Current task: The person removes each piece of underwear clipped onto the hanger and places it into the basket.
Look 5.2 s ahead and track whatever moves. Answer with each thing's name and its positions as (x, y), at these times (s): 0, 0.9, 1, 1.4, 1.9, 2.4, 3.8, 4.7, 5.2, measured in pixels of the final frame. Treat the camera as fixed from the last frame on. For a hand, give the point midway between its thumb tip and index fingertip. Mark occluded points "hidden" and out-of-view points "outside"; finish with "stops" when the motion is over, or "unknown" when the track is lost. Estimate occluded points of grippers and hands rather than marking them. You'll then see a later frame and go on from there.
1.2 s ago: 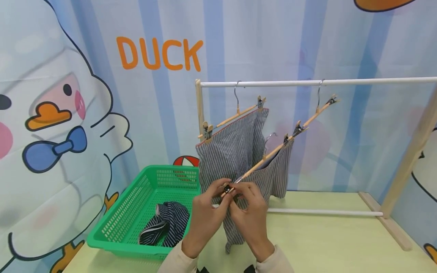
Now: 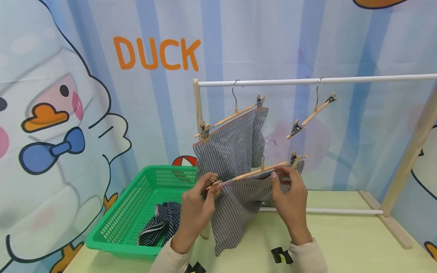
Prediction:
wooden clip hanger: (261, 171) (262, 178) (262, 179) stops
gray striped boxer shorts: (242, 201) (241, 204) (241, 205) (242, 206) (243, 205) (249, 214) (251, 215) (243, 225) (236, 238)
left hand: (218, 178) (215, 177) (214, 177) (213, 177) (211, 174) (210, 174) (212, 174) stops
right hand: (271, 168) (296, 162) (296, 163) (295, 166) (295, 167) stops

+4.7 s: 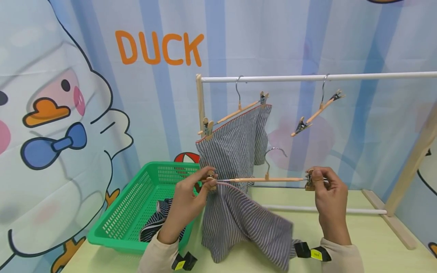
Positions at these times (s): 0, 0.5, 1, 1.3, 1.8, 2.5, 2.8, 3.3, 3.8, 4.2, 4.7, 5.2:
gray striped boxer shorts: (244, 223) (238, 236) (238, 236) (238, 235) (238, 236) (239, 235) (239, 235) (239, 236) (239, 235) (239, 235) (240, 235) (238, 245)

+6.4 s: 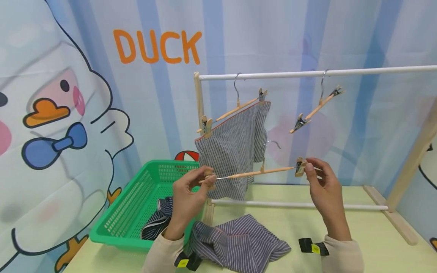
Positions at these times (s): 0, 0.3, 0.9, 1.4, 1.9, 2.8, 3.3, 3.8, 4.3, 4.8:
wooden clip hanger: (259, 172) (257, 169) (254, 162) (253, 157) (253, 153) (261, 132) (259, 120) (256, 113) (256, 108) (261, 102)
right hand: (299, 160) (297, 161) (253, 166) (246, 161) (245, 155) (251, 134) (251, 123) (250, 115) (250, 111) (253, 106)

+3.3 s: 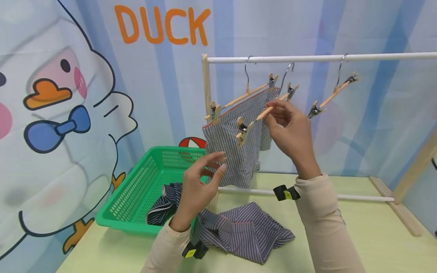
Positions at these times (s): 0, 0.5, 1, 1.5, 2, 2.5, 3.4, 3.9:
wooden clip hanger: (270, 108) (268, 101) (267, 96) (273, 90) (273, 91) (276, 100) stops
right hand: (261, 111) (260, 104) (260, 99) (264, 94) (267, 95) (268, 101) (269, 109) (272, 120)

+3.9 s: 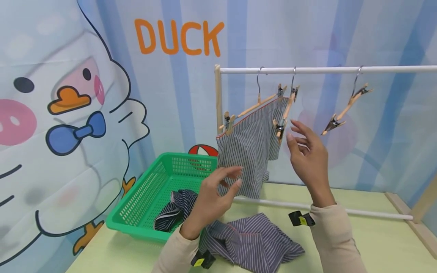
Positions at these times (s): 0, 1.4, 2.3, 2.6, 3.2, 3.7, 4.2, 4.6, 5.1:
left hand: (239, 174) (249, 192) (251, 211) (250, 216) (245, 231) (238, 235) (235, 237) (235, 239) (236, 233)
right hand: (283, 129) (286, 153) (285, 156) (285, 156) (280, 158) stops

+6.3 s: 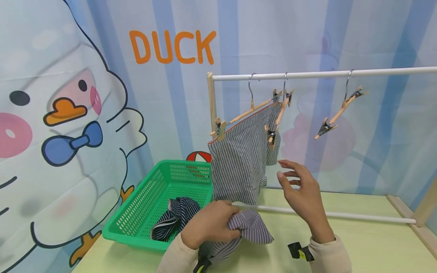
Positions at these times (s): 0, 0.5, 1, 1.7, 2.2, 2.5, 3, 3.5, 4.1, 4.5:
gray striped boxer shorts: (240, 231) (238, 226) (233, 214) (228, 209) (223, 207) (222, 206) (214, 205) (207, 207) (198, 202) (191, 199)
left hand: (236, 219) (234, 213) (227, 202) (220, 196) (215, 194) (213, 193) (206, 191) (199, 190) (188, 186) (180, 184)
right hand: (273, 165) (274, 165) (273, 166) (273, 166) (271, 167) (268, 167) (266, 168) stops

